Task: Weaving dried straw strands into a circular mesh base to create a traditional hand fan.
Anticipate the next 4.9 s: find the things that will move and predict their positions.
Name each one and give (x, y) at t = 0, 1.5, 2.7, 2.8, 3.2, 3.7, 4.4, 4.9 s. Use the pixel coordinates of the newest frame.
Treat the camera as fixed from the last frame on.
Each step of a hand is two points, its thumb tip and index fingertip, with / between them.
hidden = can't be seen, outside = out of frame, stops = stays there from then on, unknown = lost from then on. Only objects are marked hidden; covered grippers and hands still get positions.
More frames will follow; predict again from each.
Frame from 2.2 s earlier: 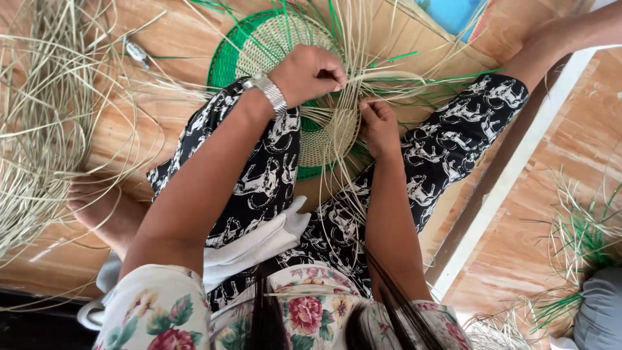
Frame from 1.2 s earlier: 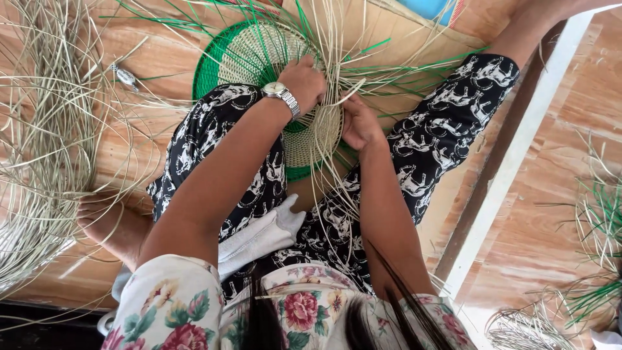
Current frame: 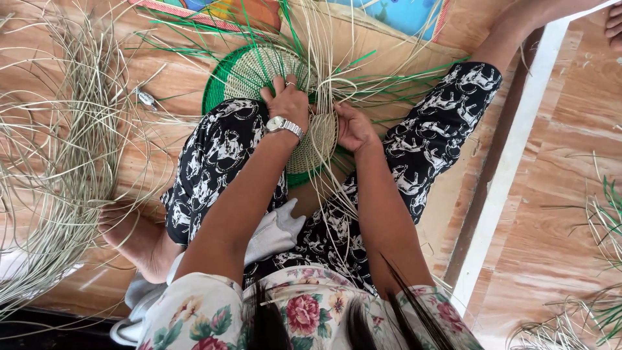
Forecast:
left hand: (298, 110)/(298, 111) (158, 118)/(154, 100) (146, 124)/(144, 127) (138, 94)/(133, 87) (293, 114)/(296, 117) (311, 122)/(312, 125) (196, 145)/(198, 138) (205, 143)/(203, 137)
right hand: (333, 106)/(334, 103) (335, 110)/(337, 114) (335, 108)/(332, 110) (336, 107)/(332, 110) (341, 110)/(336, 113) (343, 113)/(339, 116) stops

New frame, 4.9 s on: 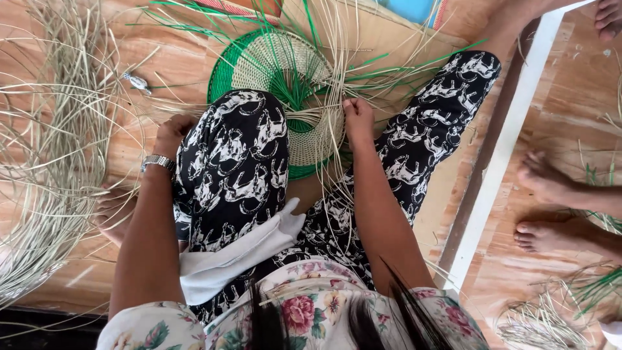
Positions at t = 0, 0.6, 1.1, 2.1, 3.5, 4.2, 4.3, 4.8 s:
left hand: (203, 132)/(200, 126) (206, 126)/(203, 117) (189, 130)/(192, 127) (315, 80)/(323, 80) (316, 100)/(318, 106) stops
right hand: (349, 101)/(344, 103) (344, 105)/(341, 106) (341, 103)/(344, 99) (362, 128)/(362, 108) (323, 99)/(326, 96) (331, 96)/(332, 92) (330, 88)/(336, 83) (333, 108)/(329, 105)

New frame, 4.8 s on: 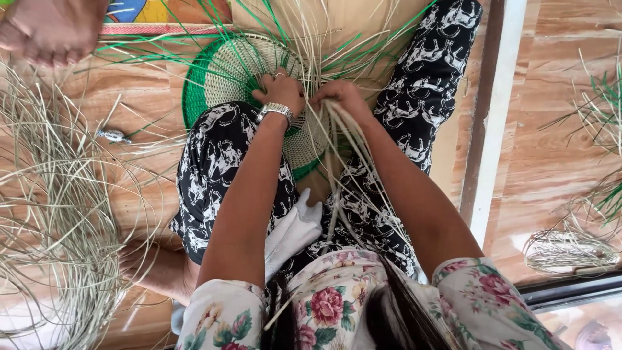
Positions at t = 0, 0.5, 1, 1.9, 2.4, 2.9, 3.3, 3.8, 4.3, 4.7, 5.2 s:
round green and cream woven straw fan: (258, 104) (261, 103) (261, 104) (263, 102) (263, 104) (264, 105) (268, 107) (269, 106) (269, 106) (270, 106) (264, 106)
right hand: (314, 104)/(309, 102) (312, 90)/(315, 89) (314, 79)/(314, 75) (321, 84)/(323, 81) (326, 83)/(325, 86) (324, 90)/(327, 95) (324, 93)/(326, 90) (323, 85)/(323, 82) (327, 89)/(326, 84) (329, 94)/(333, 86) (322, 100)/(329, 94)

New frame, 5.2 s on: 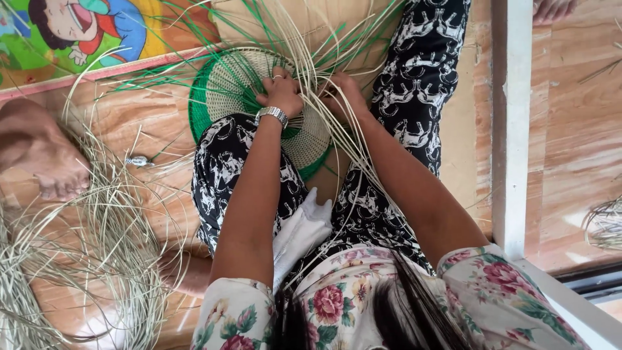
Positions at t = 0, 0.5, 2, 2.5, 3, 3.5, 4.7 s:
left hand: (295, 100)/(296, 102) (299, 100)/(303, 96) (301, 95)/(305, 94) (301, 91)/(300, 97) (301, 95)/(303, 90) (297, 98)/(304, 88) (287, 105)/(293, 96)
right hand: (316, 96)/(322, 89) (321, 94)/(318, 89) (316, 109)/(323, 107) (310, 101)/(314, 97) (310, 104)/(311, 104) (302, 100)/(302, 90) (302, 101)/(304, 102)

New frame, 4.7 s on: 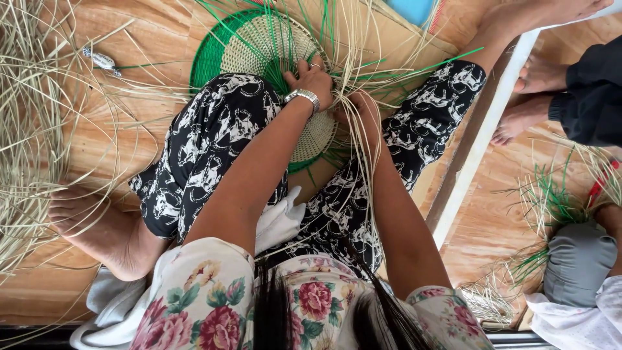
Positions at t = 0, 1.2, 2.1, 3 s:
left hand: (317, 100)/(324, 95) (326, 104)/(325, 102) (324, 82)/(333, 80) (333, 13)/(337, 15)
right hand: (338, 105)/(339, 107) (355, 98)/(346, 97) (352, 97)/(351, 96) (367, 218)/(371, 219)

